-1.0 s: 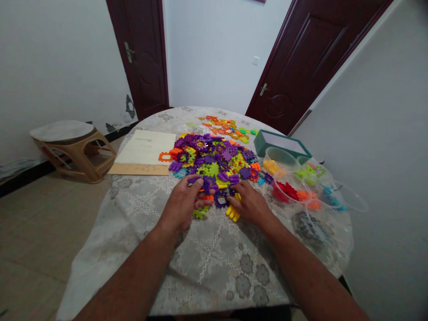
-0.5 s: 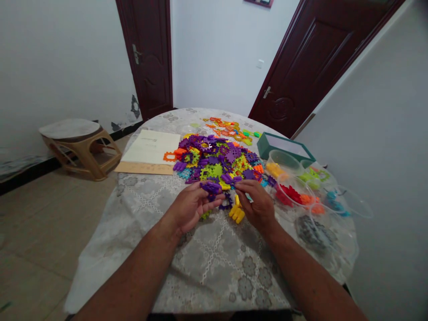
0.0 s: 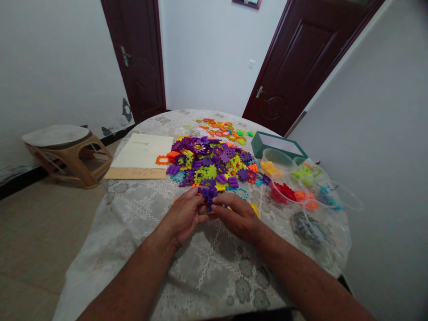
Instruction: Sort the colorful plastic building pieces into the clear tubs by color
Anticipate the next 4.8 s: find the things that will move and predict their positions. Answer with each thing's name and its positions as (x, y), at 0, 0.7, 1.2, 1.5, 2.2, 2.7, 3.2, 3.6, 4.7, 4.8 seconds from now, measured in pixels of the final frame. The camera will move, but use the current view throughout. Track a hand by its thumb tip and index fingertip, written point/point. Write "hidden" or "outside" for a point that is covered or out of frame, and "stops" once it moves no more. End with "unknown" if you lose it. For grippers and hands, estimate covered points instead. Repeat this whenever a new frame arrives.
bunch of purple building pieces: (208, 194) (205, 191) (206, 188) (219, 190) (221, 190) (225, 190) (269, 162) (285, 134) hidden hidden
left hand: (213, 197)/(214, 192) (210, 195)/(210, 187) (212, 191)/(213, 184) (222, 194)/(222, 190) (220, 194)/(218, 189) (229, 195)/(231, 186) (218, 172)/(216, 170) (212, 173)/(211, 173) (209, 193)/(210, 185) (211, 195)/(211, 188)
right hand: (218, 213)/(208, 209) (234, 186)/(226, 176) (234, 183)/(232, 177) (227, 190)/(224, 182) (227, 198)/(222, 180) (223, 200)/(220, 179) (261, 167)/(257, 154) (274, 136)/(279, 133) (259, 139)/(259, 137) (250, 150)/(250, 147)

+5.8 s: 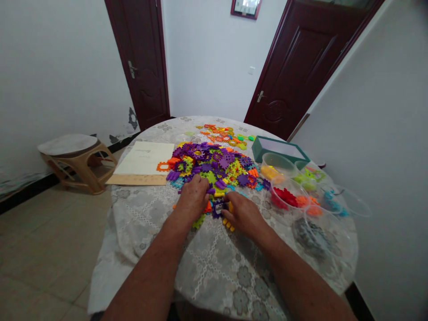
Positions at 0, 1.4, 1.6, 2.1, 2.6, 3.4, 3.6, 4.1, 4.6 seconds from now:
bunch of purple building pieces: (219, 207) (229, 190) (229, 191) (230, 194) (234, 193) (282, 142) (281, 143) hidden hidden
bunch of yellow building pieces: (229, 223) (229, 223) (229, 223) (229, 223) (229, 223) (229, 223) (229, 223) (229, 223) (237, 214)
left hand: (206, 195)/(208, 192) (224, 197)/(220, 200) (226, 196)/(223, 193) (225, 197)/(224, 198) (229, 192)/(224, 196) (207, 185)/(205, 189) (204, 185)/(203, 188) (220, 206)/(223, 199) (231, 226)/(234, 217)
right hand: (225, 211)/(224, 204) (225, 195)/(224, 183) (227, 198)/(225, 187) (226, 204)/(223, 188) (228, 199)/(228, 183) (277, 147)/(279, 144) (278, 148)/(280, 146) (262, 164)/(260, 163) (252, 223)/(252, 213)

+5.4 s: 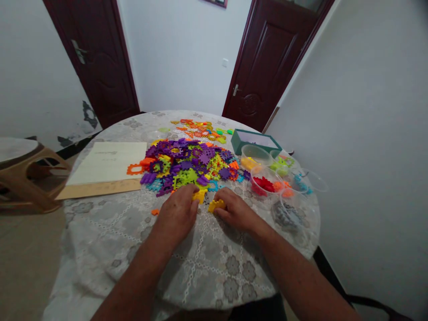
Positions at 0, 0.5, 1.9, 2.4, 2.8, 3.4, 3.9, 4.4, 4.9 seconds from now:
bunch of yellow building pieces: (206, 199) (211, 199) (221, 204) (259, 152) (253, 161) stops
bunch of orange building pieces: (173, 203) (173, 203) (173, 203) (173, 203) (173, 203) (182, 204) (197, 203) (201, 200) (211, 194)
left hand: (195, 200)/(200, 192) (199, 199)/(203, 193) (212, 205)/(218, 202) (159, 216)/(154, 189) (162, 232)/(168, 200) (173, 224)/(179, 203) (189, 219)/(195, 202) (192, 209)/(193, 201) (202, 201)/(201, 193)
right hand: (218, 210)/(212, 204) (223, 210)/(220, 205) (219, 211)/(219, 202) (256, 156)/(259, 151) (257, 155)/(257, 151) (198, 216)/(188, 203) (212, 196)/(205, 194) (212, 189)/(208, 189) (210, 192)/(210, 185)

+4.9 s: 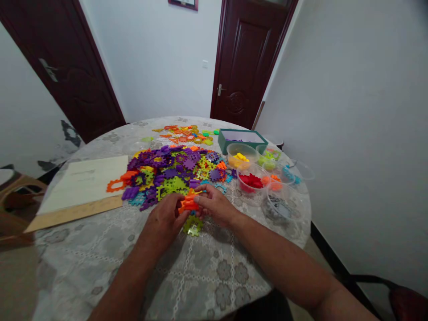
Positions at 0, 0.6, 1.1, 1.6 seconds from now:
bunch of orange building pieces: (191, 202) (195, 198) (192, 206) (220, 183)
left hand: (185, 210)/(185, 202) (182, 214)/(187, 201) (185, 212)/(193, 188) (193, 212)/(197, 192)
right hand: (191, 200)/(193, 192) (204, 194)/(202, 190) (196, 203)/(195, 200) (224, 183)/(218, 173)

